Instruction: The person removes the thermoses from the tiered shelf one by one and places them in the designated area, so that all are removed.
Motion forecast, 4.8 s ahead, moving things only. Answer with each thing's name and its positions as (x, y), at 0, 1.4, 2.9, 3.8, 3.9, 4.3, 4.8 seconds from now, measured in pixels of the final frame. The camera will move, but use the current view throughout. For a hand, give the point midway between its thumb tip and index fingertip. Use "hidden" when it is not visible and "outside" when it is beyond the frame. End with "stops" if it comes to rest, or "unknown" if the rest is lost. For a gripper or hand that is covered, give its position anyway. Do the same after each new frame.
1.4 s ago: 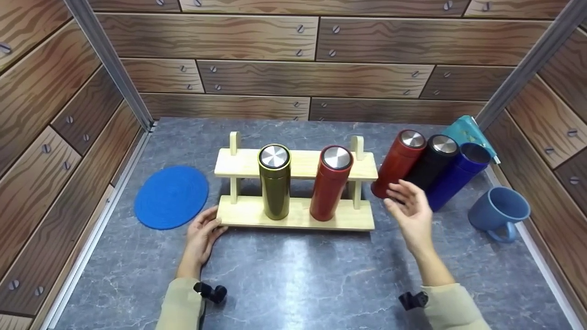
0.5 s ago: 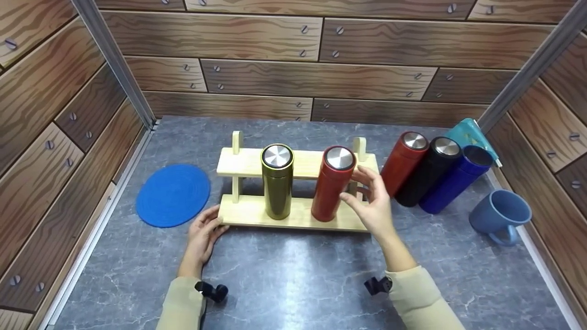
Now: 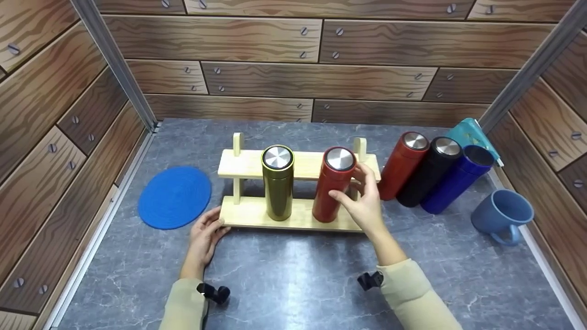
red thermos with steel lid: (332, 186) (351, 199) (408, 200) (400, 194) stops
right hand: (349, 181) (366, 192) (424, 194) (414, 189) (414, 190) (416, 193) (424, 201)

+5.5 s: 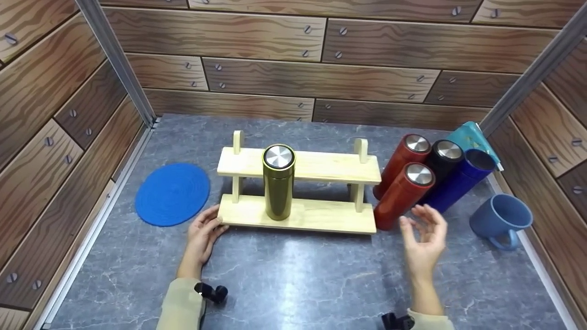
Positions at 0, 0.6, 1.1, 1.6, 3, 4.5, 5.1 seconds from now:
olive green thermos with steel lid: (278, 183) (278, 183) (278, 183) (278, 183) (284, 186) (331, 205) (357, 209)
right hand: (419, 216) (376, 214) (334, 201) (309, 186) (296, 173) (347, 193) (376, 201)

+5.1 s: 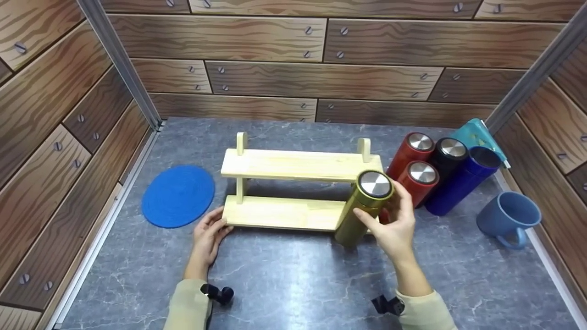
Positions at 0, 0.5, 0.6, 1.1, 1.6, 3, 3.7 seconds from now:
olive green thermos with steel lid: (361, 209) (384, 215) (388, 216) (412, 224) (441, 220) (437, 198) (437, 199)
right hand: (379, 200) (403, 206) (408, 206) (434, 214) (463, 213) (458, 188) (456, 191)

